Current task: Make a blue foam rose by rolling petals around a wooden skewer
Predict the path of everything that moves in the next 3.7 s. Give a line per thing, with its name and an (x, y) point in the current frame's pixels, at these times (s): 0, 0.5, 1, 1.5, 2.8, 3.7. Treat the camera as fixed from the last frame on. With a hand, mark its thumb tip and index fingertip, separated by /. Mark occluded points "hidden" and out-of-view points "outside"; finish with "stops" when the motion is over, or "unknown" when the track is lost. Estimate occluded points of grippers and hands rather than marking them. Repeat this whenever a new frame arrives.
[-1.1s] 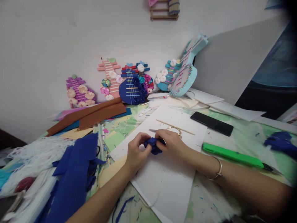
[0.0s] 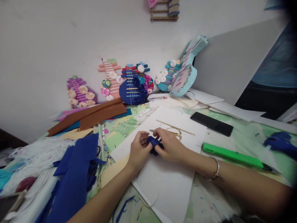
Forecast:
left hand: (154, 141)/(149, 135) (153, 144)/(151, 136) (152, 143)/(151, 136) (150, 142)/(150, 139) (151, 141)/(151, 139) (151, 143)/(153, 142)
right hand: (158, 145)/(154, 138) (158, 140)/(153, 138) (159, 137)/(156, 138) (158, 137)/(157, 137) (158, 140)/(156, 140) (159, 143)/(154, 140)

